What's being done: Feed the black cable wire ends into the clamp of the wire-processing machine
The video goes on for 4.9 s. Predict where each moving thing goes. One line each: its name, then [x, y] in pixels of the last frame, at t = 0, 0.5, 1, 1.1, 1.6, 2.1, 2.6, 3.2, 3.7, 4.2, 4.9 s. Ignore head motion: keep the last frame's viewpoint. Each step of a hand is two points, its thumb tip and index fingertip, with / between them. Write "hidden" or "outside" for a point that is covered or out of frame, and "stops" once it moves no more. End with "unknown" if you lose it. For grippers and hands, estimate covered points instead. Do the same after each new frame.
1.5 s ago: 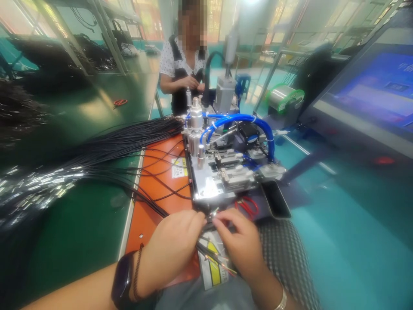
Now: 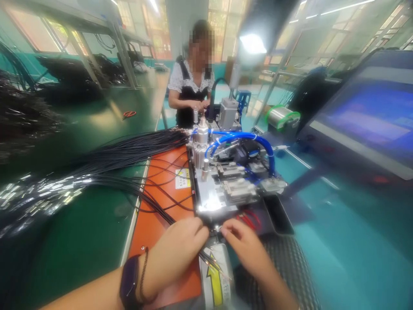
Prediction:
left hand: [199, 239]/[205, 237] [199, 240]/[208, 235] [200, 243]/[218, 230] [200, 242]/[218, 230] [200, 241]/[216, 231] [192, 242]/[201, 240] [196, 259]/[205, 231] [194, 258]/[202, 237] [196, 257]/[205, 234] [189, 263]/[202, 239] [196, 245]/[210, 236]
right hand: [222, 228]/[221, 235] [221, 228]/[224, 234] [223, 224]/[222, 230] [223, 224]/[223, 230] [222, 226]/[220, 224] [223, 224]/[222, 230] [225, 230]/[223, 222] [226, 233]/[219, 227] [224, 228]/[221, 232] [217, 270]/[205, 260] [219, 240]/[214, 239]

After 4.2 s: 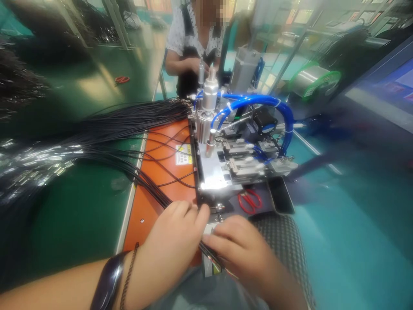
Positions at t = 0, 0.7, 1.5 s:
left hand: [189, 237]/[203, 215] [196, 222]/[211, 213] [200, 227]/[212, 219]
right hand: [217, 246]/[205, 237] [221, 218]/[216, 217] [225, 216]/[220, 223]

